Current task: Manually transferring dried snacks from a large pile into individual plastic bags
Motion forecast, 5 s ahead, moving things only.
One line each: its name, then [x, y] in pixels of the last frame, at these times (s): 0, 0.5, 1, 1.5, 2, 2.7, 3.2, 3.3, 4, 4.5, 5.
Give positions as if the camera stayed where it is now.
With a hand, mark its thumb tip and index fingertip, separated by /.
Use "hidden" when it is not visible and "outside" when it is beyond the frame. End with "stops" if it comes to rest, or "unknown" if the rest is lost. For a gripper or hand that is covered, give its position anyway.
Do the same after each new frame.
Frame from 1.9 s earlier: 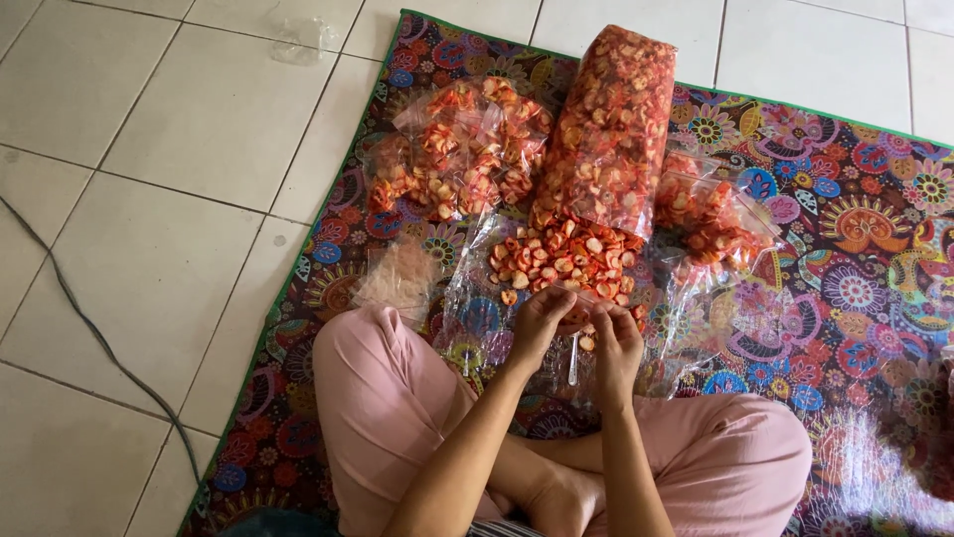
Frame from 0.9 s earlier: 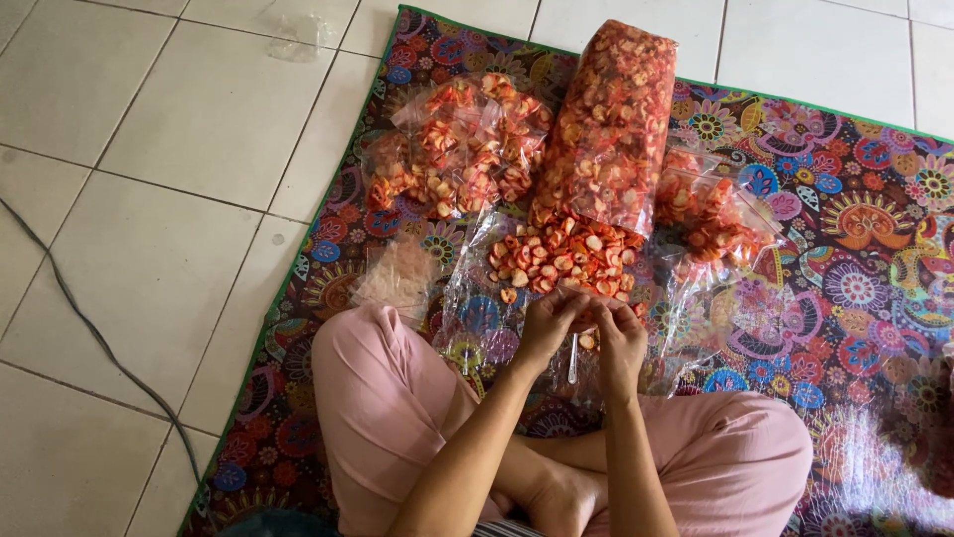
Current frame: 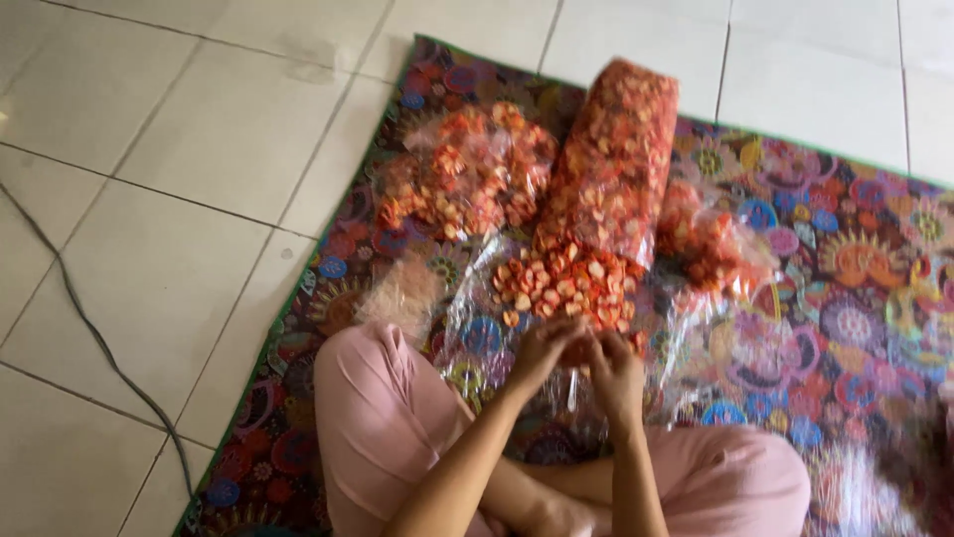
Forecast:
small clear bag filled with snacks: [577, 349] [574, 336] [533, 292] [434, 209] stops
small empty clear plastic bag: hidden hidden hidden hidden hidden hidden [425, 292] [420, 291] [563, 333] [577, 344] [570, 349]
left hand: [587, 323]/[592, 332] [577, 308]/[581, 316] [519, 267]/[534, 281] [427, 181]/[401, 171] [417, 235]/[414, 238] [415, 298]/[406, 293] [419, 290]/[416, 289] [413, 280]/[411, 280] [555, 316]/[529, 310] [584, 356]/[584, 377] [579, 373]/[578, 366]
right hand: [584, 338]/[578, 343] [583, 330]/[578, 339] [582, 358]/[584, 375] [567, 382]/[565, 390] [563, 385]/[562, 393] [565, 390]/[565, 397] [568, 390]/[567, 398] [568, 391]/[567, 397] [592, 358]/[591, 355] [582, 374]/[589, 356] [586, 379]/[597, 349]

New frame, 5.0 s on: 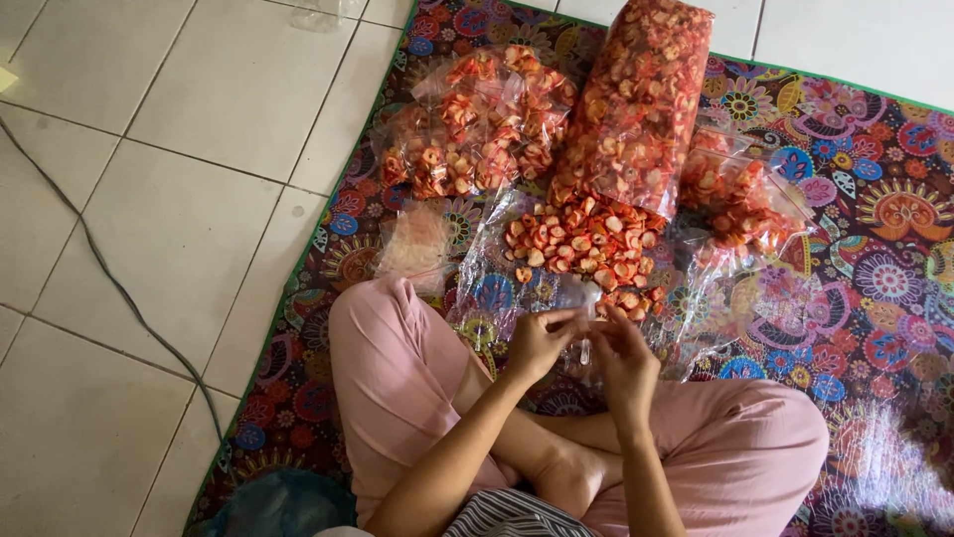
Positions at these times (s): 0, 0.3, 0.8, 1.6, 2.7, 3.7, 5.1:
small empty clear plastic bag: [577, 304] [578, 309] [578, 297] [571, 285] [498, 269] [498, 259] [498, 258]
metal spoon: [586, 340] [586, 340] hidden hidden [594, 306] hidden [621, 301]
left hand: [585, 329]/[585, 322] [588, 334]/[588, 313] [583, 317]/[589, 306] [563, 277]/[570, 258] [504, 265]/[520, 264] [505, 258]/[520, 254] [503, 256]/[521, 254]
right hand: [593, 335]/[605, 305] [584, 335]/[600, 303] [596, 331]/[589, 338] [586, 329]/[596, 307] [583, 334]/[599, 339] [653, 252]/[649, 243] [677, 304]/[676, 288]

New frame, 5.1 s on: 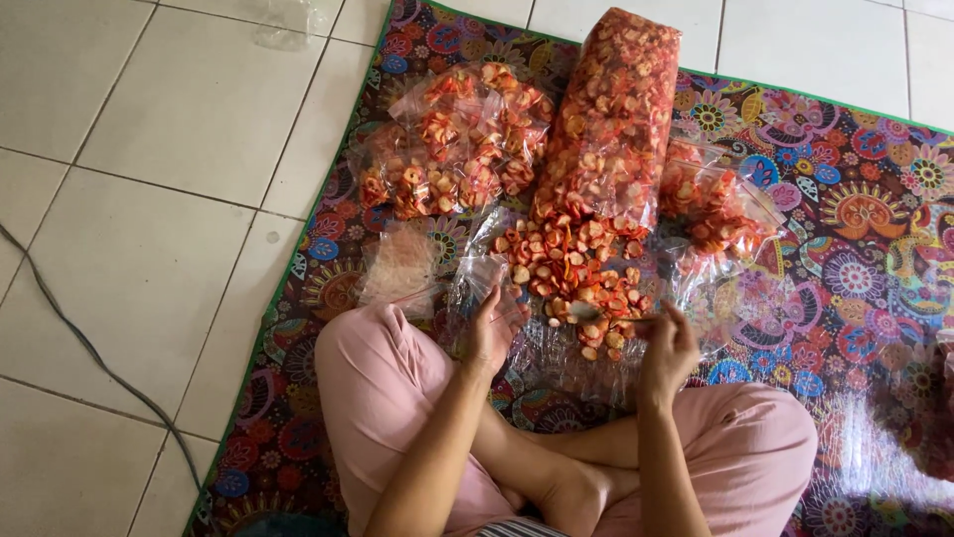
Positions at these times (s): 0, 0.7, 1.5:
small empty clear plastic bag: [486, 282] [486, 284] [547, 297]
left hand: [491, 280]/[508, 275] [495, 282]/[505, 270] [519, 276]/[545, 280]
right hand: [665, 319]/[663, 302] [628, 314]/[625, 304] [660, 317]/[650, 302]

